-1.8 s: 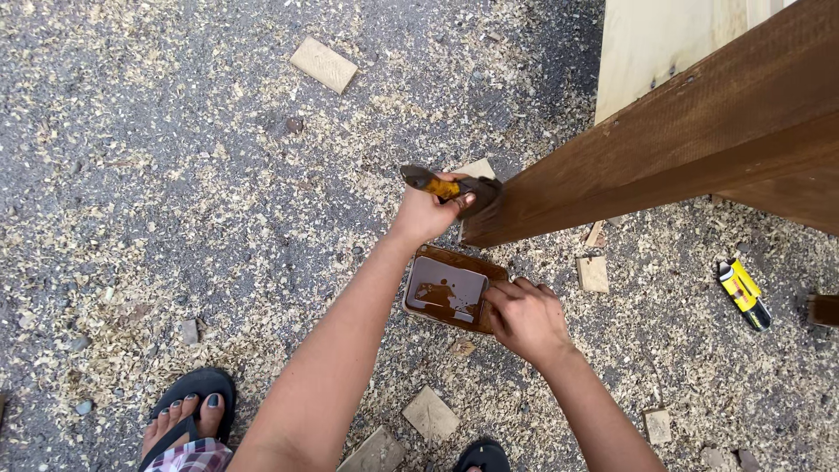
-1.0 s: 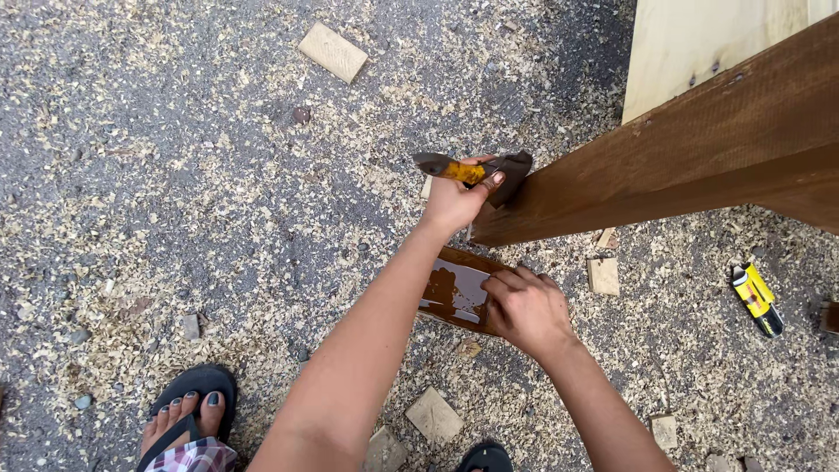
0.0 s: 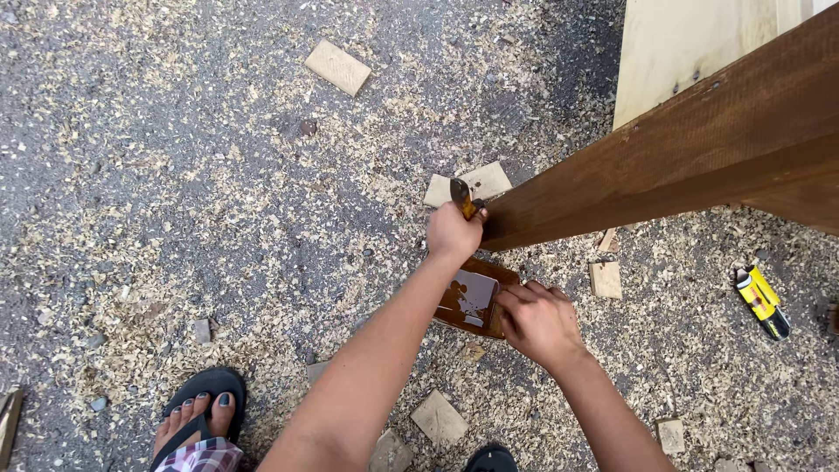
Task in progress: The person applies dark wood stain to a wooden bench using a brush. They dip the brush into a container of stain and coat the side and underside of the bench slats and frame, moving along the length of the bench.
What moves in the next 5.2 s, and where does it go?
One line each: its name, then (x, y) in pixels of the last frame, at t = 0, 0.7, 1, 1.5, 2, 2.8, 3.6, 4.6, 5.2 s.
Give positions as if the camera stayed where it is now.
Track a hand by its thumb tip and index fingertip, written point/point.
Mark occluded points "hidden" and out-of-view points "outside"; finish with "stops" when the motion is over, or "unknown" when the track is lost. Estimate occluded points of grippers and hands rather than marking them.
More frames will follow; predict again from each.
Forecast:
paintbrush with yellow and black handle: (467, 205) (511, 261) (497, 296) (491, 252) (494, 249) (490, 298) (503, 289) (448, 101) hidden
rectangular plastic stain container: (472, 298) (472, 299) (468, 297) (465, 294) (467, 293) (469, 293) (460, 275) (392, 160) outside
left hand: (487, 209)/(468, 214) (485, 294)/(476, 271) (460, 296)/(462, 257) (458, 236)/(447, 208) (457, 234)/(449, 203) (423, 271)/(420, 262) (414, 267)/(416, 261) (328, 118)/(333, 82) unknown
right hand: (511, 317)/(504, 302) (514, 282)/(524, 244) (500, 312)/(509, 295) (489, 262)/(502, 255) (492, 262)/(507, 255) (495, 311)/(496, 302) (491, 300)/(494, 276) (418, 106)/(431, 67) unknown

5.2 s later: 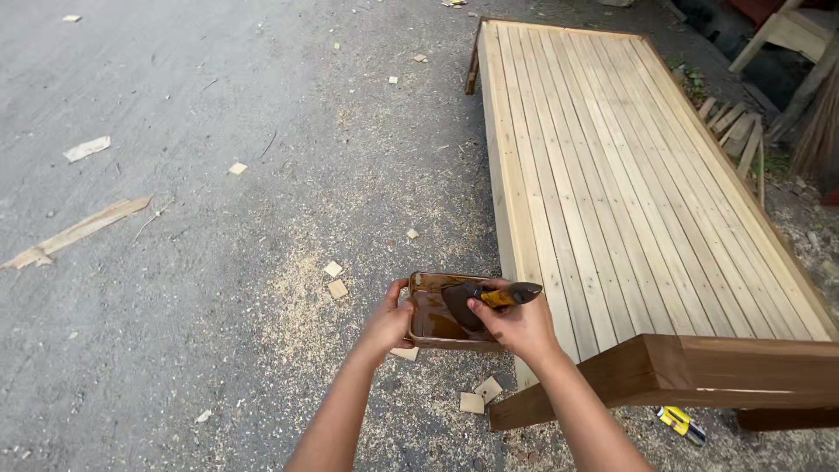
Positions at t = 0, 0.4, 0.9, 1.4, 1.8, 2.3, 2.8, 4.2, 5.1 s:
paintbrush with yellow and black handle: (490, 299) (565, 281) (669, 270) (750, 334) (738, 393) (663, 421) (582, 398) outside (523, 446)
rectangular plastic stain container: (458, 311) (513, 294) (609, 269) (687, 314) (692, 357) (615, 360) (595, 344) (541, 374) (541, 390)
left hand: (411, 303)/(412, 281) (469, 273)/(471, 256) (571, 242)/(574, 230) (654, 270)/(677, 265) (663, 300)/(699, 306) (597, 307)/(639, 313) (573, 302)/(605, 303) (528, 329)/(560, 336) (532, 344)/(568, 357)
right hand: (467, 303)/(481, 287) (543, 279)/(560, 267) (646, 260)/(668, 261) (731, 305)/(759, 325) (719, 355)/(749, 388) (657, 381)/(678, 416) (589, 354)/(613, 390) (558, 468)/outside (533, 451)/(556, 465)

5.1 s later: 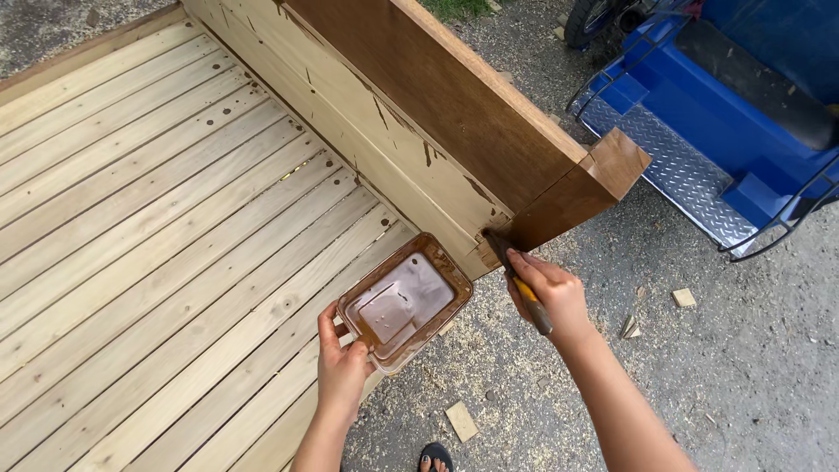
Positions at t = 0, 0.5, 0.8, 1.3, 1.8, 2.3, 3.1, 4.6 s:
paintbrush with yellow and black handle: (518, 282) (707, 282) (658, 260) (513, 284) (495, 335) (486, 324) (497, 318) (477, 301)
rectangular plastic stain container: (404, 302) (415, 295) (413, 290) (398, 300) (418, 305) (419, 312) (385, 309) (392, 304)
left hand: (364, 345)/(337, 301) (366, 329)/(345, 283) (365, 328)/(344, 277) (350, 332)/(333, 285) (373, 332)/(360, 288) (376, 334)/(366, 297) (346, 343)/(331, 310) (353, 336)/(338, 301)
right hand: (509, 272)/(509, 248) (659, 252)/(692, 207) (618, 247)/(641, 206) (507, 283)/(507, 259) (477, 326)/(489, 303) (479, 320)/(482, 297) (493, 305)/(496, 288) (469, 294)/(480, 279)

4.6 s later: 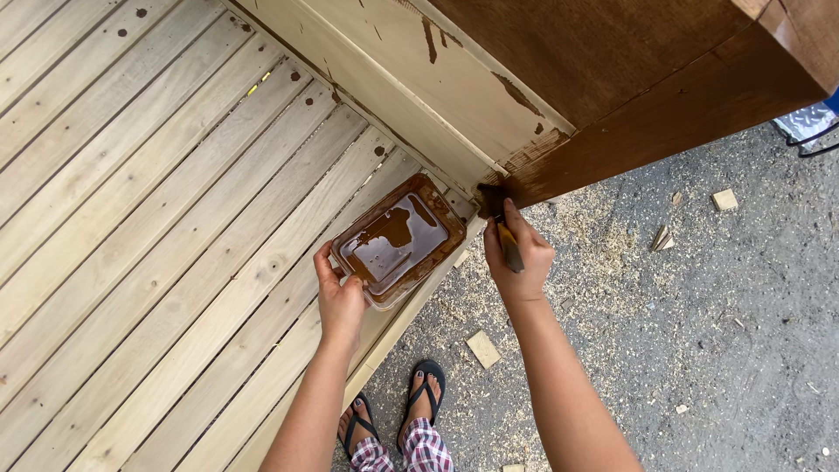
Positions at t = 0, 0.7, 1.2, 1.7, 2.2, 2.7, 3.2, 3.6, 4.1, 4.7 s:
paintbrush with yellow and black handle: (501, 228) (496, 236) (499, 247) (718, 266) (532, 224) (551, 228) (731, 229) (532, 235) (596, 233) (686, 218)
rectangular plastic stain container: (399, 240) (399, 238) (402, 237) (418, 240) (395, 239) (393, 230) (401, 219) (399, 224) (408, 230) (396, 224)
left hand: (358, 281)/(334, 242) (359, 279)/(333, 239) (362, 277)/(336, 237) (375, 281)/(347, 238) (353, 282)/(325, 241) (351, 279)/(318, 233) (357, 269)/(323, 223) (356, 271)/(323, 226) (366, 274)/(336, 232) (352, 270)/(321, 227)
right hand: (491, 220)/(504, 201) (494, 226)/(500, 204) (495, 236)/(500, 215) (694, 204)/(746, 182) (522, 212)/(535, 186) (533, 199)/(546, 179) (707, 164)/(753, 147) (524, 212)/(523, 195) (586, 209)/(599, 186) (660, 168)/(681, 149)

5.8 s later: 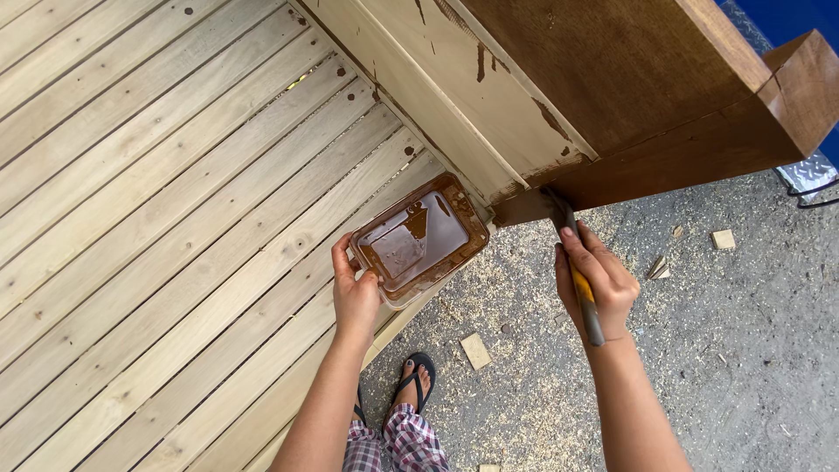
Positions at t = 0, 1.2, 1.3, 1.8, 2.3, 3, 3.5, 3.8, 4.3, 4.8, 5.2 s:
paintbrush with yellow and black handle: (574, 267) (772, 169) outside (778, 180) (625, 297) (499, 290) (484, 272) (498, 263) (548, 243) (512, 249) (505, 244)
rectangular plastic stain container: (418, 239) (436, 239) (438, 244) (475, 261) (497, 305) (473, 266) (441, 245) (457, 246) (469, 241) (458, 243) (453, 244)
left hand: (374, 276)/(351, 233) (386, 277)/(366, 229) (389, 283)/(366, 231) (419, 294)/(393, 241) (455, 330)/(436, 290) (445, 282)/(434, 251) (415, 266)/(393, 245) (428, 263)/(414, 240) (436, 256)/(418, 233) (428, 261)/(413, 238) (426, 262)/(408, 237)
right hand: (561, 241)/(564, 230) (720, 155)/(752, 116) outside (751, 168)/(758, 125) (588, 298)/(587, 278) (497, 288)/(478, 280) (473, 270)/(464, 261) (483, 261)/(483, 248) (534, 227)/(547, 218) (501, 233)/(512, 226) (490, 235)/(498, 226)

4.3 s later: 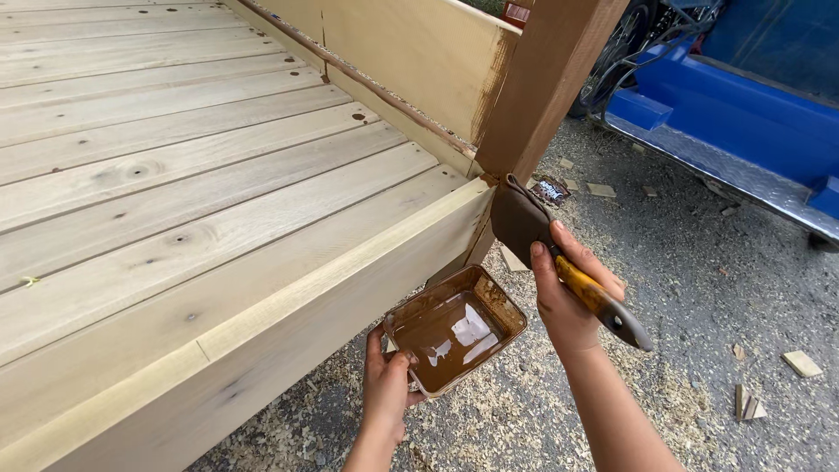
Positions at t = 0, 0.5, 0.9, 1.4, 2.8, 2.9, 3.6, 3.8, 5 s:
paintbrush with yellow and black handle: (566, 267) (515, 293) (504, 306) (570, 237) (512, 295) (512, 277) (464, 338) (460, 347) (451, 332)
rectangular plastic stain container: (454, 330) (438, 338) (432, 344) (436, 337) (428, 326) (429, 327) (422, 350) (423, 353) (403, 340)
left hand: (406, 351)/(381, 324) (395, 363)/(375, 335) (392, 370)/(369, 338) (391, 368)/(369, 331) (387, 352)/(363, 328) (386, 354)/(361, 328) (383, 381)/(363, 344) (387, 379)/(367, 339) (365, 361)/(360, 352)
right hand: (540, 246)/(554, 226) (495, 272)/(509, 254) (481, 295)/(491, 278) (536, 225)/(547, 208) (483, 285)/(488, 269) (488, 271)/(492, 253) (457, 348)/(448, 329) (452, 355)/(441, 335) (437, 316)/(425, 296)

